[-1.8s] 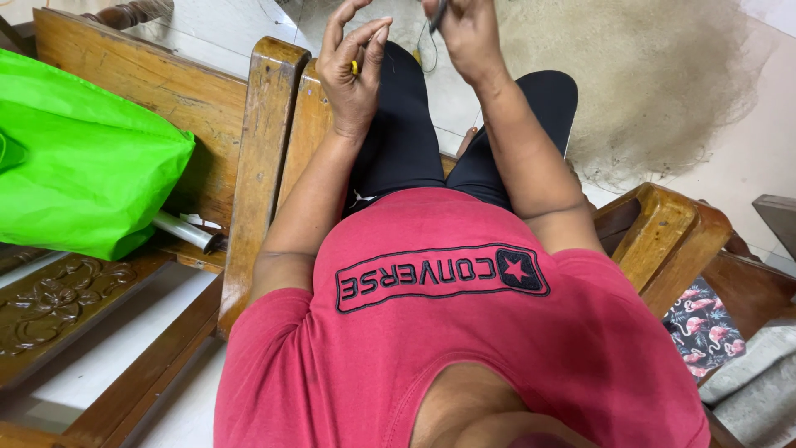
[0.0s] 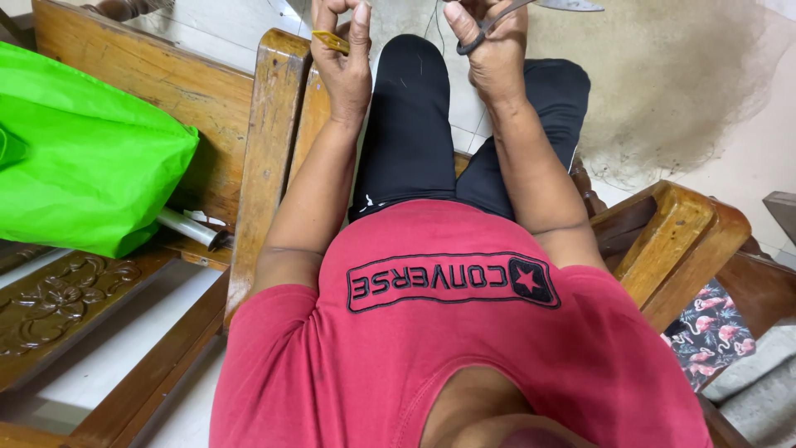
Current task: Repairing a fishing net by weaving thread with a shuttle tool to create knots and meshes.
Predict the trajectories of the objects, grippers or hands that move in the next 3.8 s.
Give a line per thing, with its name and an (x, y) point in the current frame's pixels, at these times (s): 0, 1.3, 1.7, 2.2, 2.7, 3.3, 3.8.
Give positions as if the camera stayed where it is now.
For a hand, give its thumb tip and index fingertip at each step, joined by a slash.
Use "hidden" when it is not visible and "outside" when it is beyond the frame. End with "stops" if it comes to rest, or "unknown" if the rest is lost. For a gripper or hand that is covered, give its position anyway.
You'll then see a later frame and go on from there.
metal scissors with black handles: hidden hidden (458, 3) (436, 9) (562, 98) (637, 150) (684, 244)
yellow netting shuttle: (331, 41) (328, 41) (319, 36) (306, 37) (289, 30) stops
left hand: (363, 7)/(367, 16) (362, 8)/(364, 14) (346, 4)/(355, 10) (332, 6)/(346, 8) outside/(319, 8) outside outside/(305, 25)

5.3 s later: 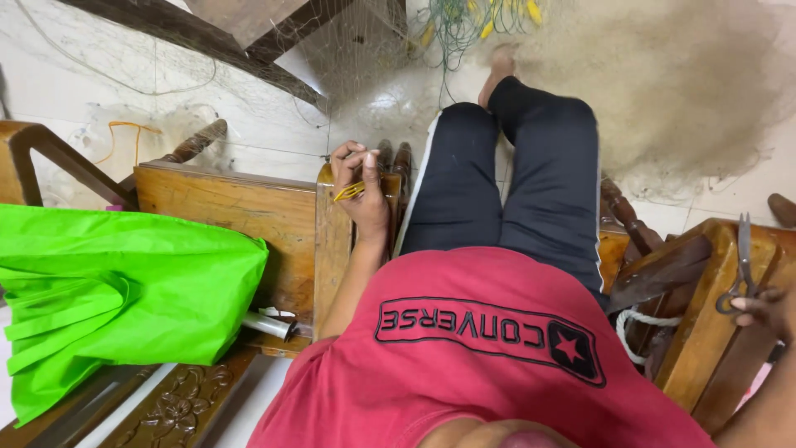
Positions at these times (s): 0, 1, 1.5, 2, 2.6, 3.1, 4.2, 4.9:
yellow netting shuttle: (350, 192) (330, 160) (331, 160) (348, 150) (419, 186) (431, 97) (465, 115) (483, 108)
left hand: (368, 156)/(378, 152) (346, 130)/(355, 128) (350, 126)/(361, 125) (372, 120)/(378, 120) (405, 133)/(403, 131) (399, 139)/(402, 136) (396, 140)/(401, 139) (385, 138)/(388, 134)

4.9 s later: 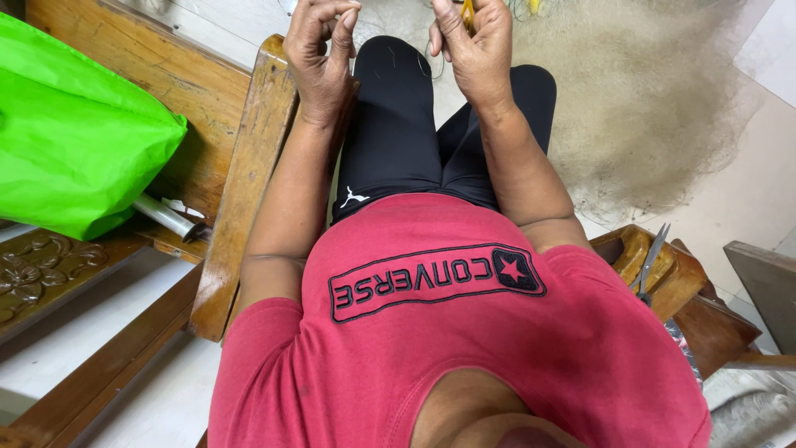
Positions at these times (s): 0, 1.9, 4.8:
left hand: (350, 10)/(356, 10) (411, 24)/(414, 8) (346, 3)/(347, 14)

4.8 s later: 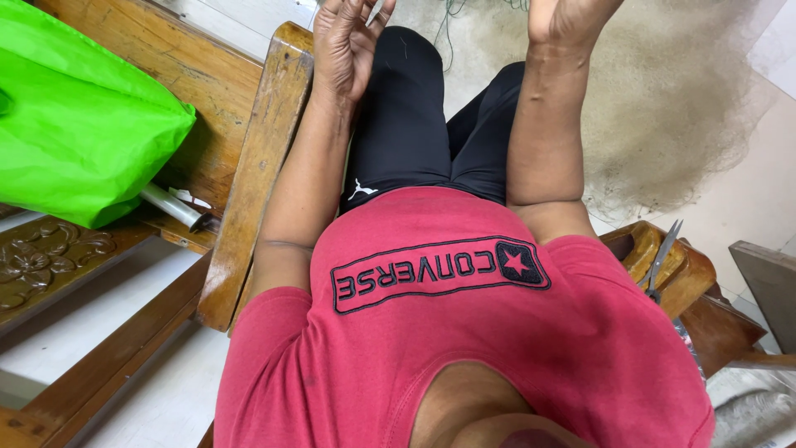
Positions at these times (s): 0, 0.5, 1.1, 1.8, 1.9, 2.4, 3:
left hand: outside/(359, 6) outside/(358, 9) (393, 14)/(391, 18) (394, 19)/(384, 7) (392, 16)/(382, 1) (385, 15)/(385, 9) (374, 14)/(377, 10)

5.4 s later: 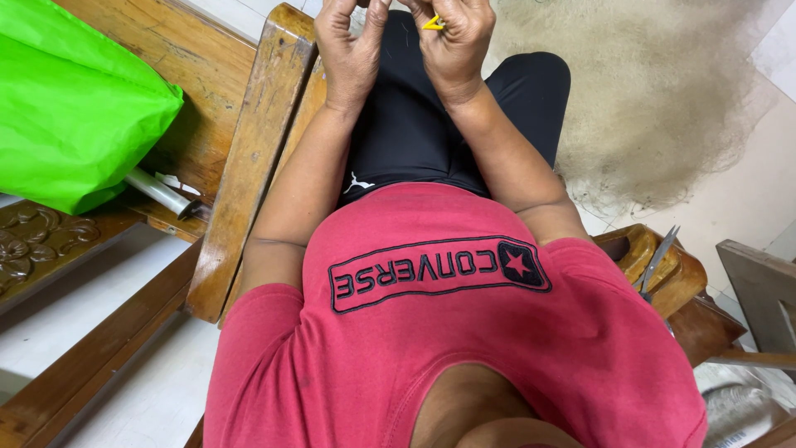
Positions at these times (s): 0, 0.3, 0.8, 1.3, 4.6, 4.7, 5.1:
yellow netting shuttle: (434, 24) (448, 13) (455, 7) (450, 7) hidden hidden hidden
left hand: outside/(381, 4) outside outside/(379, 7) (383, 3)/(384, 1) outside stops

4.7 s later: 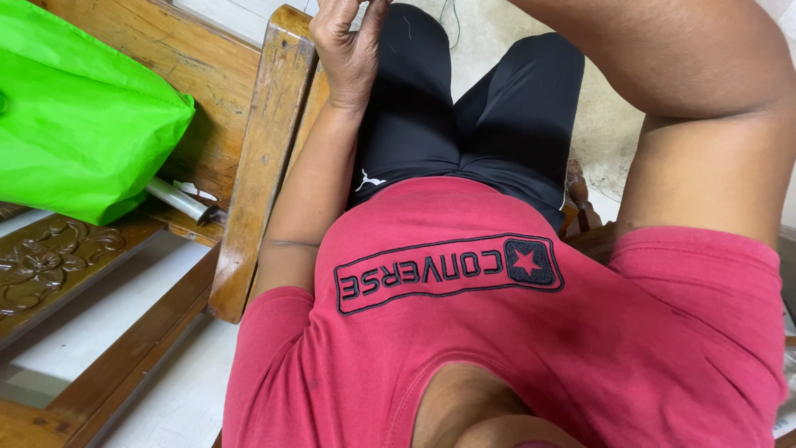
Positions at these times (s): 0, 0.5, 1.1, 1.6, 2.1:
yellow netting shuttle: hidden hidden (410, 2) (456, 105) (462, 81)
left hand: outside/(377, 1) outside/(373, 6) (392, 1)/(387, 10) (392, 3)/(396, 3) (401, 6)/(410, 6)

